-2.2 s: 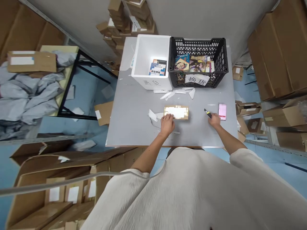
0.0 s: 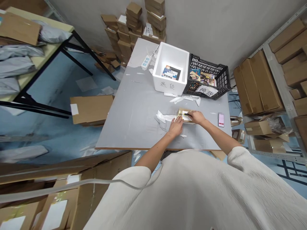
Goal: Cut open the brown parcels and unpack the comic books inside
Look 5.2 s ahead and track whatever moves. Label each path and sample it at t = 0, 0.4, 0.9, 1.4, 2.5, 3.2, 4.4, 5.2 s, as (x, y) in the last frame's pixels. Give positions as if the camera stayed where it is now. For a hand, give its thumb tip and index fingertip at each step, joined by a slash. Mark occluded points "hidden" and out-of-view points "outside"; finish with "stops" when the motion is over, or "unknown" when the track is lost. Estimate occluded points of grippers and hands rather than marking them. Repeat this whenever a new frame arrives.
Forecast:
black and yellow utility knife: (187, 114) (188, 114) (192, 115) (193, 116) (208, 117) (204, 119) (206, 125) (202, 122)
left hand: (180, 127)/(184, 120) (180, 127)/(184, 120) (179, 127)/(183, 118) (179, 126)/(182, 118) (183, 123)/(184, 118) (188, 122)/(190, 118) (190, 122)/(192, 114) (191, 116)/(193, 112)
right hand: (189, 116)/(188, 115) (192, 116)/(190, 116) (197, 116)/(196, 116) (198, 117)/(196, 117) (210, 119)/(208, 119) (206, 121)/(204, 120) (205, 124)/(206, 127) (203, 124)/(201, 121)

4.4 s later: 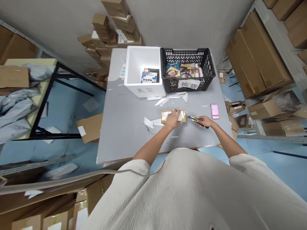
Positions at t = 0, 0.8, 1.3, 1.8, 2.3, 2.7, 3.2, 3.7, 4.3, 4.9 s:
black and yellow utility knife: (197, 121) (193, 119) (193, 119) (193, 119) (199, 113) (192, 113) (178, 114) (183, 118) (187, 112) (192, 115)
left hand: (179, 121)/(180, 112) (179, 115)/(181, 110) (178, 116)/(181, 109) (178, 116)/(180, 109) (178, 115)/(180, 110) (177, 118)/(178, 112) (172, 122)/(173, 122) (173, 120)/(174, 117) (182, 124)/(181, 113) (178, 126)/(185, 119)
right hand: (195, 121)/(197, 123) (193, 121)/(192, 117) (193, 121)/(192, 117) (194, 121)/(193, 117) (200, 116)/(199, 112) (192, 116)/(192, 112) (180, 116)/(178, 113) (182, 121)/(183, 118) (186, 115)/(187, 114) (191, 116)/(192, 117)

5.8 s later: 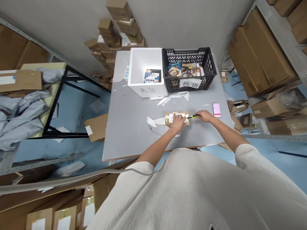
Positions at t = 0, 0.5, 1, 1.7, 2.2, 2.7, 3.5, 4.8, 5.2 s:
black and yellow utility knife: (194, 116) (195, 119) (196, 120) (195, 120) (198, 122) (200, 120) (196, 121) (194, 117) (193, 113)
left hand: (182, 125)/(185, 119) (183, 125)/(185, 120) (182, 125)/(185, 120) (182, 125)/(186, 120) (182, 125)/(186, 120) (183, 124)/(186, 116) (182, 118)/(185, 111) (174, 127)/(170, 117) (175, 122)/(171, 116)
right hand: (196, 116)/(195, 116) (197, 120)/(195, 120) (197, 122)/(196, 123) (195, 123)/(194, 123) (197, 124)/(196, 125) (198, 121)/(199, 122) (196, 124)/(195, 119) (194, 121)/(194, 118) (191, 117)/(192, 115)

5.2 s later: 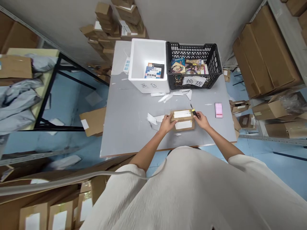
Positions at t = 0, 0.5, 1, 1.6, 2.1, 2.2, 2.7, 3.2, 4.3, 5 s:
small taped brown parcel: (183, 119) (183, 117) (185, 119) (184, 112) stops
black and yellow utility knife: (195, 112) (196, 114) (197, 114) (198, 110) (186, 112) (184, 111) (183, 112) (183, 112) (205, 111) (203, 111)
left hand: (176, 121)/(173, 114) (178, 124)/(172, 113) (176, 124)/(172, 116) (175, 122)/(177, 114) (175, 123)/(179, 115) (175, 123)/(179, 115) (175, 124)/(179, 115) (175, 123)/(178, 115) (179, 120)/(178, 113) (185, 118)/(186, 113)
right hand: (193, 116)/(194, 114) (195, 118)/(196, 117) (196, 117)/(198, 117) (198, 112)/(196, 110) (184, 114)/(184, 114) (182, 114)/(183, 114) (181, 113)/(183, 115) (183, 112)/(185, 113) (207, 112)/(208, 113) (206, 113)/(205, 114)

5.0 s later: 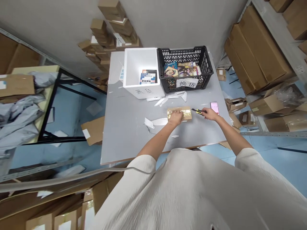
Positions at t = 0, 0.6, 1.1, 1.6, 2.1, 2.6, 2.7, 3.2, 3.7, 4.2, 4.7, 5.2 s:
black and yellow utility knife: (199, 111) (194, 111) (198, 115) (198, 117) (196, 116) (199, 114) (199, 115) (198, 116) (200, 113) (193, 108) (185, 110) (186, 118)
left hand: (182, 120)/(182, 115) (181, 121)/(183, 115) (181, 121)/(183, 115) (182, 121)/(184, 115) (182, 121)/(184, 115) (180, 114)/(183, 108) (181, 114)/(182, 108) (181, 113)/(183, 108) (181, 115)/(183, 108) (180, 118)/(180, 111) (174, 120)/(175, 118) (177, 119)/(178, 116)
right hand: (201, 113)/(201, 114) (198, 112)/(196, 113) (200, 116)/(199, 118) (199, 118)/(200, 120) (197, 117)/(198, 119) (201, 115)/(200, 115) (201, 116)/(199, 115) (199, 118)/(197, 114) (201, 115)/(200, 111) (194, 112)/(193, 108) (186, 114)/(185, 110) (186, 121)/(186, 118)

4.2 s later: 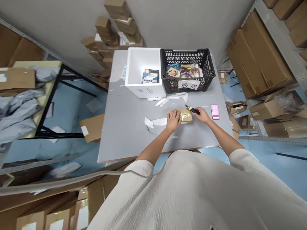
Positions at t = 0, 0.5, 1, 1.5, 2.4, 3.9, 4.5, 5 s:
black and yellow utility knife: (193, 110) (185, 111) (187, 120) (188, 109) (194, 118) (193, 117) (196, 119) (196, 118)
left hand: (181, 119)/(181, 112) (174, 121)/(175, 119) (177, 120)/(178, 117) (185, 128)/(183, 118) (176, 126)/(181, 118) (183, 125)/(185, 120) (183, 125)/(187, 118) (180, 120)/(183, 113)
right hand: (194, 114)/(193, 110) (187, 115)/(186, 112) (186, 122)/(186, 120) (185, 113)/(186, 110) (192, 119)/(195, 121) (196, 119)/(194, 119) stops

